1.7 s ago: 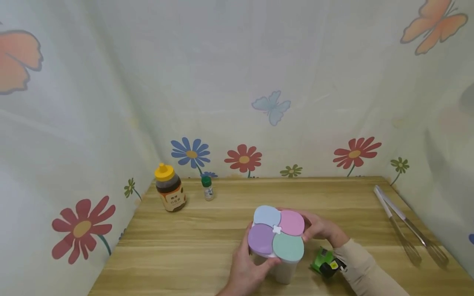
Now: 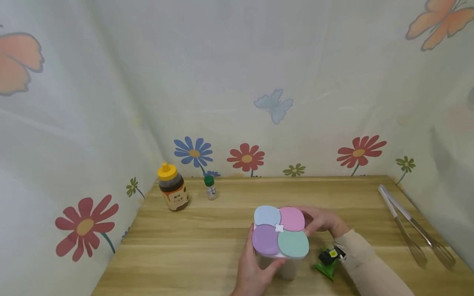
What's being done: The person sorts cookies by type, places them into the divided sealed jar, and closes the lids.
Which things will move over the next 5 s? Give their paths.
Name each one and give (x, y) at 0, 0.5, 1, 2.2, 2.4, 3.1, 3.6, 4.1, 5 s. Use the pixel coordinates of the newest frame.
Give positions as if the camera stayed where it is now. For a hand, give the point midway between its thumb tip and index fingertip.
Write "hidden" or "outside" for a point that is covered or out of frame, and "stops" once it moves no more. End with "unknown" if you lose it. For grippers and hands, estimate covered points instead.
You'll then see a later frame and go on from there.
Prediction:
left hand: (262, 236) (259, 238) (255, 238) (281, 242) (285, 245) (292, 250) (291, 249) (289, 250) (287, 245)
right hand: (285, 221) (289, 224) (296, 226) (306, 248) (309, 253) (313, 260) (314, 260) (315, 261) (313, 256)

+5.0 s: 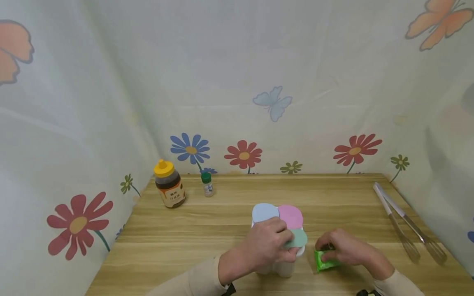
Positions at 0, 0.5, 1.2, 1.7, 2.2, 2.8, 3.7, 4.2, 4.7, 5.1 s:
green cookie packet: (327, 259) (325, 255) (323, 246) (321, 242) (320, 238) (317, 235) (307, 233) (296, 233) (290, 236) (287, 238)
left hand: (287, 242) (288, 240) (287, 236) (284, 231) (283, 227) (281, 226) (279, 220) stops
right hand: (311, 253) (310, 248) (309, 237) (311, 234) (312, 231) (313, 229) (305, 225) (294, 226) (289, 230) (287, 233)

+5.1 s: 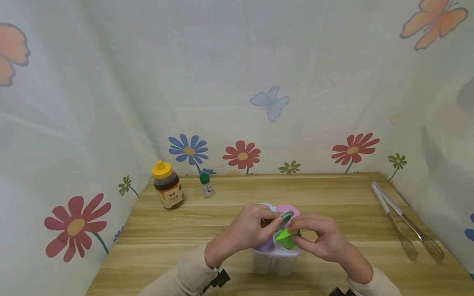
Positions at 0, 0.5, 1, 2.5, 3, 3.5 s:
green cookie packet: (286, 238) (288, 240) (289, 245) (284, 266) stops
left hand: (277, 219) (278, 221) (279, 222) (282, 230) (285, 241) unknown
right hand: (286, 233) (286, 236) (289, 245) (290, 227) (288, 228) unknown

